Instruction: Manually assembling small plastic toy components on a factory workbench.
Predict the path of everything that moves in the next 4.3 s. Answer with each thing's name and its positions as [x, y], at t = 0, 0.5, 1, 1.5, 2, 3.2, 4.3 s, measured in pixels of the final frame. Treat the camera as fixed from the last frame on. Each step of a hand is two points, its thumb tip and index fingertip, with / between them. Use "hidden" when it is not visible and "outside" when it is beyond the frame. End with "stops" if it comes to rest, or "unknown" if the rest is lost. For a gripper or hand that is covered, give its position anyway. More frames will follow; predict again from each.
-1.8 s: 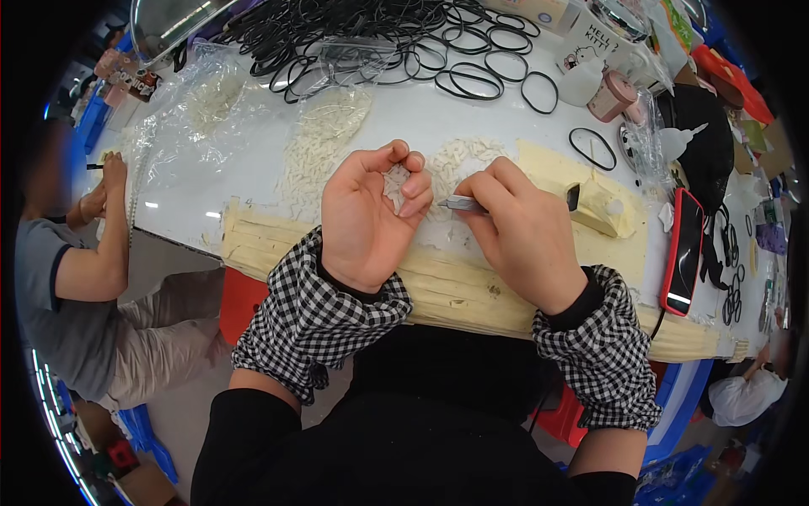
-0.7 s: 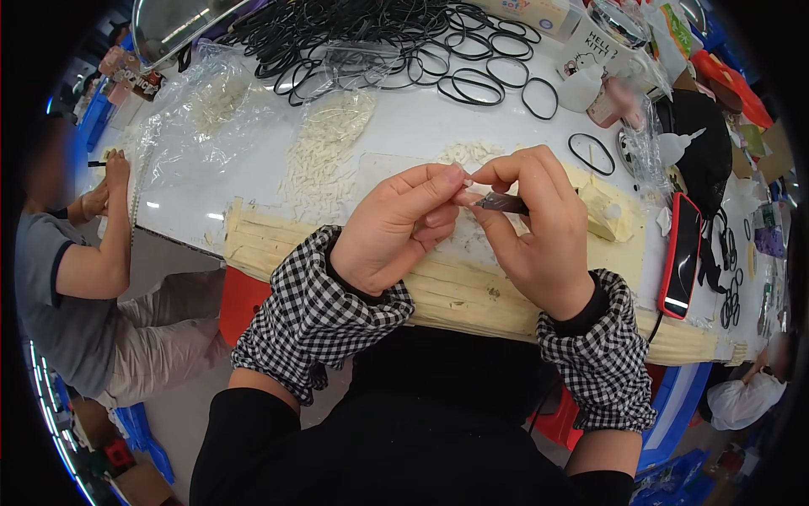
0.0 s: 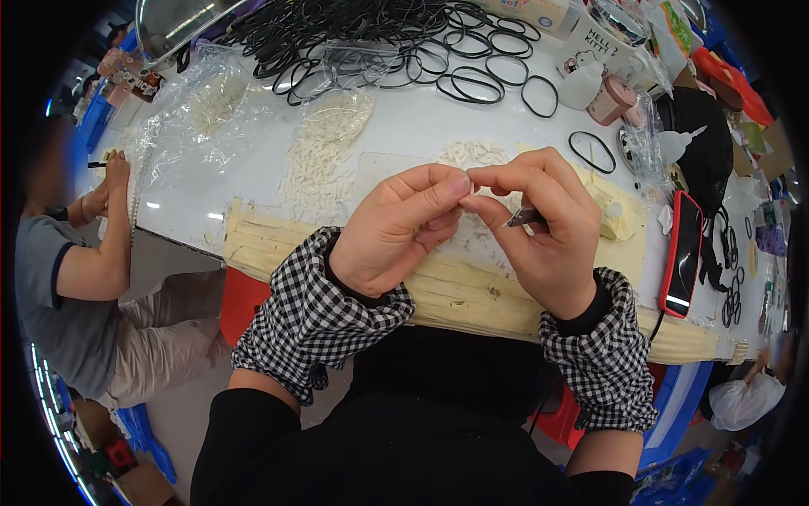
small metal craft blade: [525, 216] [491, 189] [498, 188] [449, 215] [472, 199] [491, 190] [487, 197]
handful of small white plastic parts: hidden [418, 225] [420, 215] [393, 186] [399, 190] [418, 225] hidden
small white plastic part: hidden hidden hidden hidden [446, 196] [462, 188] [462, 193]
left hand: [451, 175]/[473, 193] [449, 173]/[464, 192] [440, 168]/[452, 188] [382, 154]/[396, 153] [401, 148]/[421, 150] [444, 169]/[462, 185] [446, 170]/[458, 191]
right hand: [481, 201]/[481, 175] [463, 203]/[507, 200] [471, 201]/[506, 200] [467, 223]/[463, 210] [474, 207]/[480, 192] [459, 203]/[503, 197] [462, 210]/[506, 210]

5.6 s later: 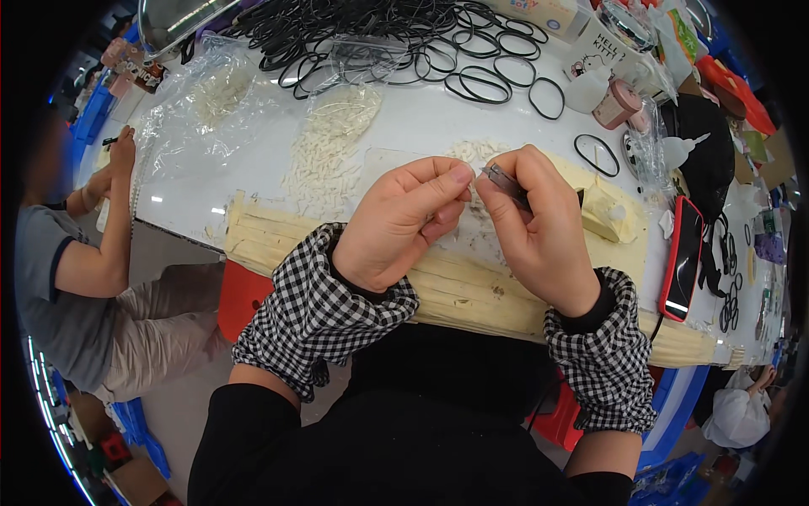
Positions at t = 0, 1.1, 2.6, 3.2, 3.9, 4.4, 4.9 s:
small metal craft blade: [506, 183] [514, 211] [497, 191] [450, 224] [508, 183] [492, 185] [494, 190]
handful of small white plastic parts: hidden hidden [427, 223] [387, 177] [410, 200] [429, 219] [428, 220]
small white plastic part: [477, 172] [478, 181] [473, 190] hidden hidden hidden hidden
left hand: [459, 165]/[474, 180] [463, 172]/[480, 183] [459, 173]/[472, 195] [372, 142]/[387, 144] [458, 168]/[472, 175] [458, 164]/[470, 191] [458, 169]/[469, 195]
right hand: [479, 193]/[498, 185] [498, 205]/[480, 163] [469, 205]/[509, 204] [467, 227]/[460, 216] [494, 187]/[500, 172] [466, 203]/[501, 196] [468, 203]/[507, 205]

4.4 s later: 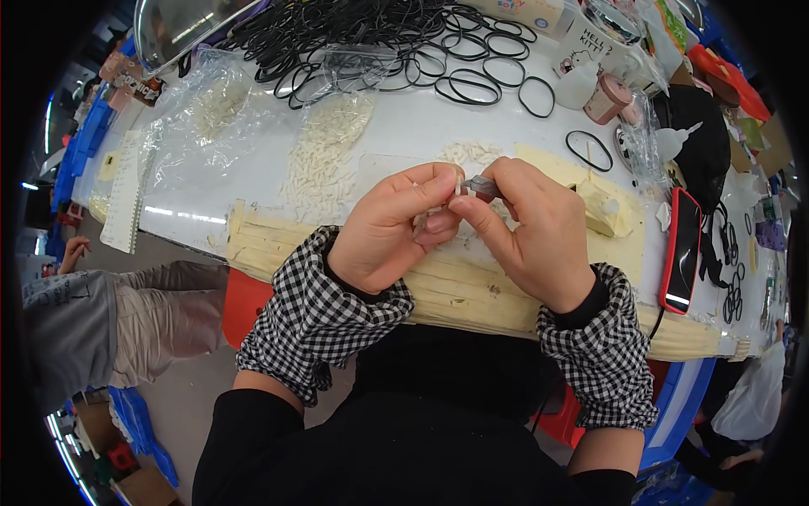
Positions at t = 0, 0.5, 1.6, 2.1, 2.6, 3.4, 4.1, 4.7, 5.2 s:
small metal craft blade: [482, 186] [484, 191] [485, 191] [477, 207] [404, 203] [494, 210] [510, 206] [505, 218] [505, 220]
handful of small white plastic parts: [420, 221] [419, 223] [419, 224] [369, 178] [324, 185] [411, 235] hidden hidden hidden
small white plastic part: hidden hidden hidden hidden [382, 209] [456, 188] [435, 177] [482, 223] [481, 225]
left hand: [446, 166]/[459, 193] [446, 171]/[459, 197] [448, 173]/[460, 197] [349, 129]/[377, 143] [309, 141]/[322, 154] [440, 176]/[465, 193] [419, 165]/[429, 195] [469, 198]/[476, 216] [469, 200]/[476, 217]
right hand: [455, 204]/[491, 196] [458, 205]/[498, 205] [458, 205]/[499, 206] [468, 214]/[476, 196] [425, 201]/[427, 196] [487, 204]/[480, 184] [477, 241]/[509, 206] [479, 238]/[518, 226] [478, 239]/[516, 229]

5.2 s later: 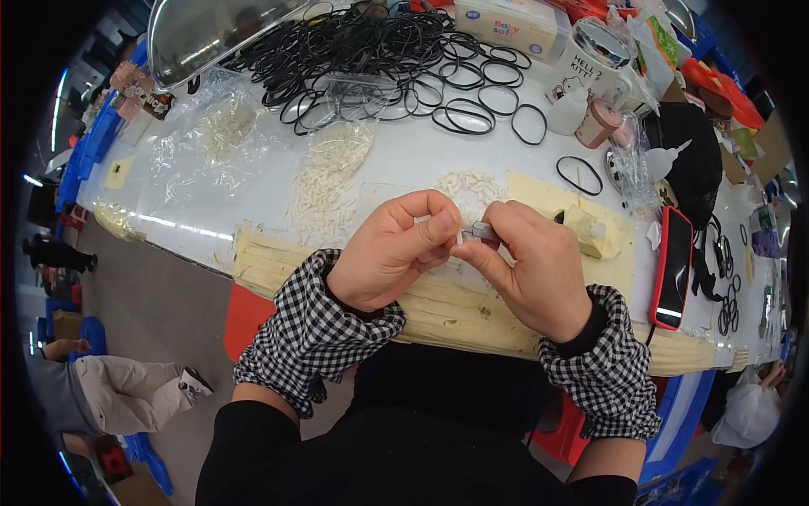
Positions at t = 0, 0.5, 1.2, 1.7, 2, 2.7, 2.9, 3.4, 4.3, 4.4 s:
small metal craft blade: [482, 231] [480, 234] [480, 235] [480, 235] [478, 239] [483, 241] [488, 244] [517, 235] [582, 208] [589, 207]
left hand: [448, 212]/[454, 229] [445, 212]/[452, 229] [444, 212]/[454, 226] [443, 213]/[453, 227] [444, 212]/[453, 227] [450, 214]/[454, 237] [450, 211]/[454, 234] [341, 163]/[355, 169] [323, 165]/[325, 152] [357, 189]/[346, 158]

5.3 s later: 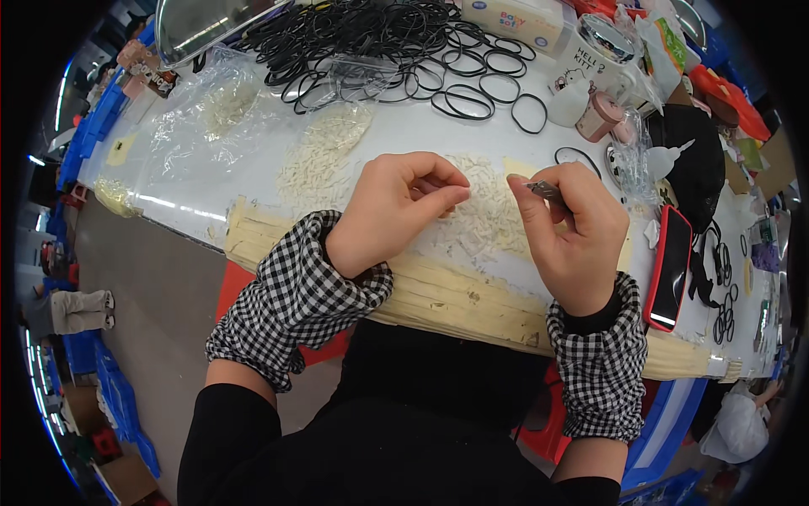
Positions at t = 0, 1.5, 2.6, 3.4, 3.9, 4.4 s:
small metal craft blade: [546, 192] [494, 206] [485, 214] [476, 215] [459, 215] [458, 219]
small white plastic part: hidden [467, 207] [465, 211] [416, 158] hidden hidden
left hand: [463, 197]/[461, 193] [453, 186]/[462, 201] [452, 191]/[460, 206] [407, 143]/[421, 145] [420, 150]/[433, 154] unknown
right hand: [519, 192]/[534, 191] [463, 220]/[505, 214] [459, 225]/[499, 224] [474, 223]/[481, 212] [476, 221]/[477, 205] [469, 229]/[472, 213]

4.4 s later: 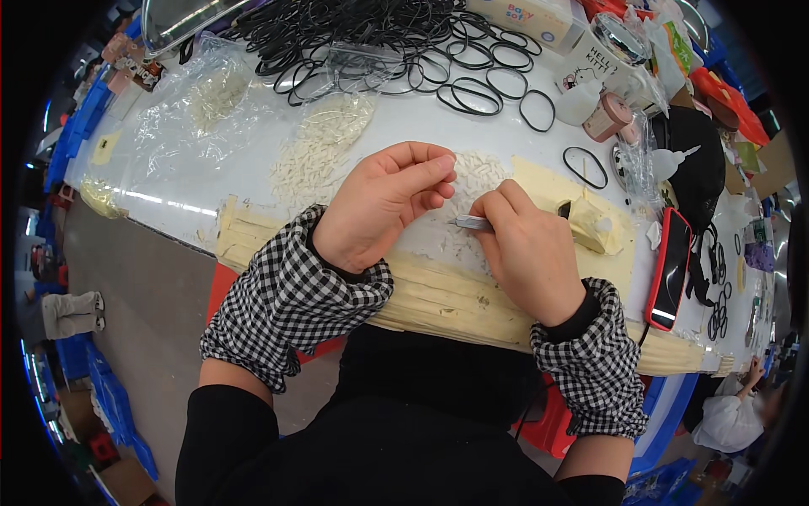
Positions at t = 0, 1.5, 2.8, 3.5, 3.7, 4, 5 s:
small metal craft blade: [471, 223] [497, 212] [464, 234] [461, 237] [490, 205] [503, 200] [517, 227]
small white plastic part: [450, 223] [476, 212] hidden hidden hidden hidden hidden
small white plastic part: hidden hidden hidden hidden [466, 199] [480, 194] [485, 194]
right hand: [483, 233]/[486, 216] [469, 227]/[504, 227] [468, 245]/[478, 231] [467, 246]/[477, 229] [485, 221]/[491, 206] [492, 211]/[500, 197] [498, 213]/[487, 179]

